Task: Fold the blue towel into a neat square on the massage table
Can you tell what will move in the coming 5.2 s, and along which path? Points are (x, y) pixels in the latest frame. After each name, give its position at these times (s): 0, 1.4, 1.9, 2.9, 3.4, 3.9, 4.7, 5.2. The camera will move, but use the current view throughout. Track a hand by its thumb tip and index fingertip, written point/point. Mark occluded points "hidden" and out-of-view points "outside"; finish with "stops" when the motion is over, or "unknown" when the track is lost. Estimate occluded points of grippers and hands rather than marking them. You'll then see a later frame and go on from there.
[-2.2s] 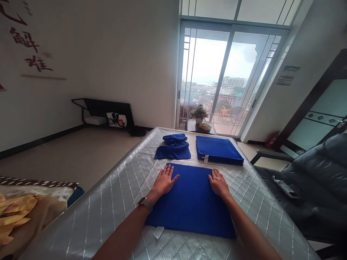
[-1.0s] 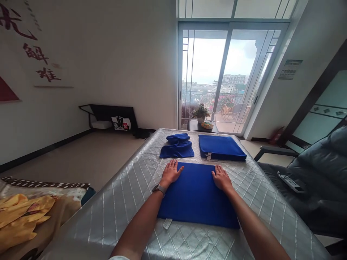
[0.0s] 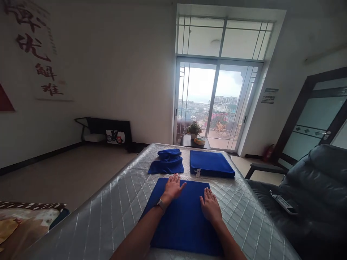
left hand: (186, 183)/(180, 177) (167, 189)/(161, 182) (174, 192)/(169, 182) (159, 215)/(157, 200) (169, 219)/(164, 202) (193, 245)/(195, 217) (154, 235)/(154, 210) (185, 225)/(184, 207)
right hand: (201, 197)/(205, 189) (203, 199)/(205, 190) (201, 211)/(205, 200) (204, 213)/(207, 201) (203, 235)/(209, 220) (206, 239)/(209, 222) (203, 219)/(207, 206) (204, 219)/(207, 206)

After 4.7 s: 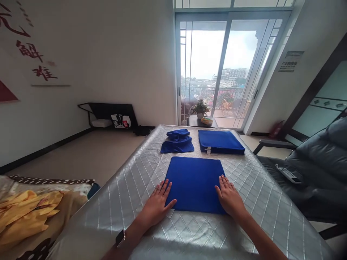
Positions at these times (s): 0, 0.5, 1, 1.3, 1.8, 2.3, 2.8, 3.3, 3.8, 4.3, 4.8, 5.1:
left hand: (176, 201)/(172, 183) (203, 194)/(199, 180) (198, 190)/(193, 177) (181, 186)/(175, 174) (181, 186)/(175, 174) (187, 179)/(180, 169) (216, 178)/(211, 168) (184, 169)/(177, 162) (184, 169)/(178, 163) (193, 164)/(188, 158) (203, 165)/(198, 159) (184, 162)/(178, 157)
right hand: (217, 190)/(219, 179) (217, 190)/(220, 180) (218, 189)/(220, 179) (218, 190)/(220, 180) (213, 175)/(216, 167) (215, 176)/(216, 168) (216, 177)/(216, 169) (216, 176)/(216, 168) (213, 166)/(215, 160) stops

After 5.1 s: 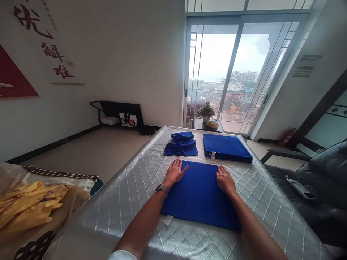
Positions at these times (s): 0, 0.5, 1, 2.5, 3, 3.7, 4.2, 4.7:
left hand: (187, 167)/(181, 160) (187, 167)/(181, 161) (199, 169)/(192, 162) (183, 174)/(176, 166) (226, 203)/(222, 186) (179, 196)/(175, 181) (229, 222)/(226, 200) (175, 211)/(174, 191)
right hand: (217, 174)/(219, 167) (218, 180)/(221, 173) (218, 180)/(220, 173) (216, 193)/(220, 182) (220, 195)/(220, 184) (223, 202)/(222, 190) (221, 216)/(222, 201) unknown

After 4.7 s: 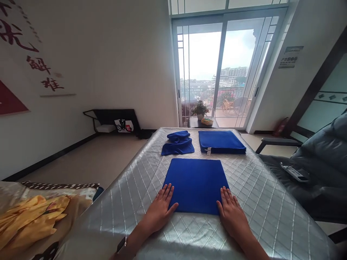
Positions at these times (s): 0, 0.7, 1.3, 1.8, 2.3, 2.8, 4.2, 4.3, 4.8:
left hand: (175, 204)/(173, 187) (183, 199)/(178, 185) (188, 193)/(184, 179) (177, 193)/(172, 179) (178, 191)/(172, 178) (220, 180)/(215, 170) (199, 173)/(193, 165) (211, 171)/(206, 164) (187, 163)/(182, 158)

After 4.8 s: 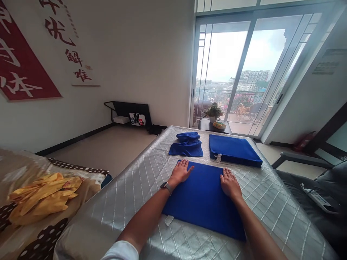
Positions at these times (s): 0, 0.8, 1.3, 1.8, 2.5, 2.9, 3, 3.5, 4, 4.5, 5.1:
left hand: (194, 168)/(189, 161) (197, 165)/(190, 159) (213, 180)/(208, 171) (189, 175)/(183, 166) (224, 207)/(220, 189) (186, 200)/(184, 184) (179, 201)/(178, 184) (182, 201)/(178, 185) (223, 234)/(222, 206) (175, 211)/(174, 191) (176, 211)/(174, 192)
right hand: (222, 176)/(224, 169) (222, 181)/(225, 174) (222, 181)/(225, 174) (223, 184)/(226, 176) (224, 201)/(225, 189) (224, 200)/(227, 188) (223, 199)/(227, 188) (226, 224)/(230, 208) (227, 225)/(229, 209) (226, 226)/(230, 208) (222, 199)/(226, 188)

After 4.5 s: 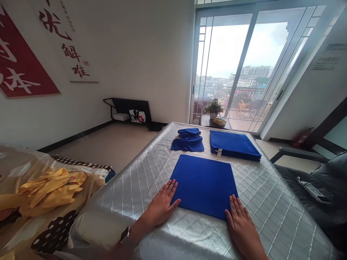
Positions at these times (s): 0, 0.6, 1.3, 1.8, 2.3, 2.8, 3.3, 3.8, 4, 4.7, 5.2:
left hand: (179, 201)/(178, 183) (180, 200)/(178, 183) (219, 193)/(216, 178) (188, 180)/(183, 169) (188, 177)/(181, 168) (233, 182)/(226, 171) (187, 166)/(180, 159) (201, 164)/(194, 157) (226, 169)/(221, 162) (193, 162)/(188, 155) (206, 163)/(199, 156)
right hand: (226, 212)/(230, 198) (222, 190)/(226, 180) (224, 191)/(226, 181) (223, 191)/(226, 181) (222, 176)/(225, 169) (224, 180)/(224, 171) (222, 175)/(225, 169) (222, 169)/(224, 163) (223, 171)/(223, 163) unknown

